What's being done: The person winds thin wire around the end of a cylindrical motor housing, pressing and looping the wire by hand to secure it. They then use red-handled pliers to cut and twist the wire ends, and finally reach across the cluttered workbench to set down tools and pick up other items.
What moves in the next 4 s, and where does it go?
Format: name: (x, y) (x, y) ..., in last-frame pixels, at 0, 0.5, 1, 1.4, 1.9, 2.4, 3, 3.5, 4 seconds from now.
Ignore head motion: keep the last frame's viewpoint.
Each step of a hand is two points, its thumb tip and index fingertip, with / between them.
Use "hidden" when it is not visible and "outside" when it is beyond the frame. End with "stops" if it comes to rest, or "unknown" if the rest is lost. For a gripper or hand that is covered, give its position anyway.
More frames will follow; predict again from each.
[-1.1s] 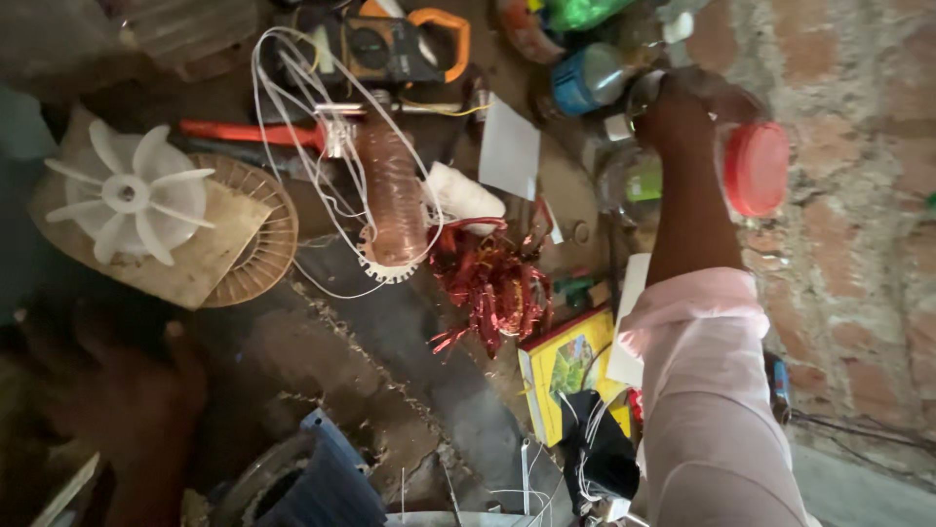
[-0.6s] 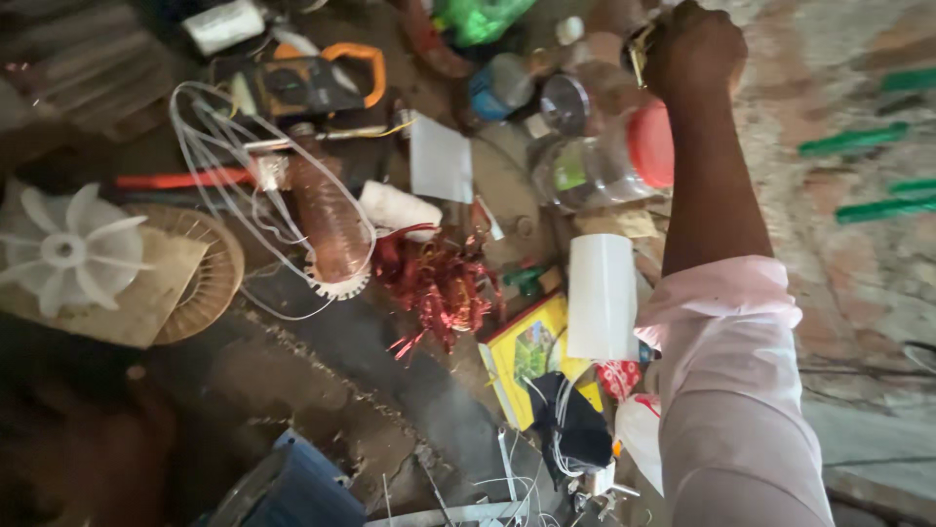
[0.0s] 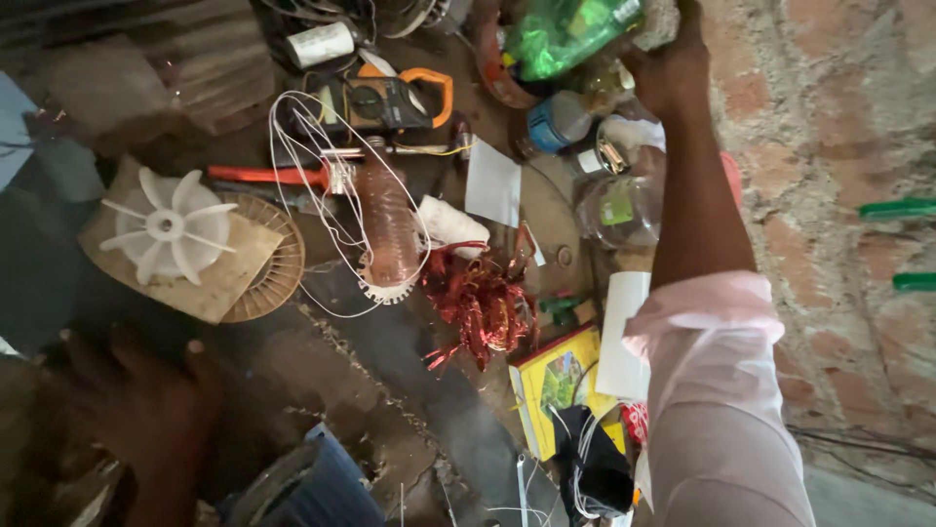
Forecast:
green cut-off plastic bottle container: (570, 32) (541, 48) (507, 239) (509, 365) (457, 496) (446, 483) (431, 476) (450, 472) (527, 392)
red and white packet with flat black piece: hidden (534, 59) (507, 250) (529, 398) hidden hidden outside hidden hidden
left hand: (192, 344)/(115, 335) (199, 340)/(121, 329) (197, 329)/(107, 309) (204, 321)/(99, 289) (484, 512)/(494, 480) (470, 503)/(457, 486) outside outside (202, 317)/(186, 334)
right hand: (624, 53)/outside (572, 110)/(580, 100) (536, 305)/(543, 317) (537, 472)/(551, 490) outside outside outside outside (540, 445)/(553, 451)

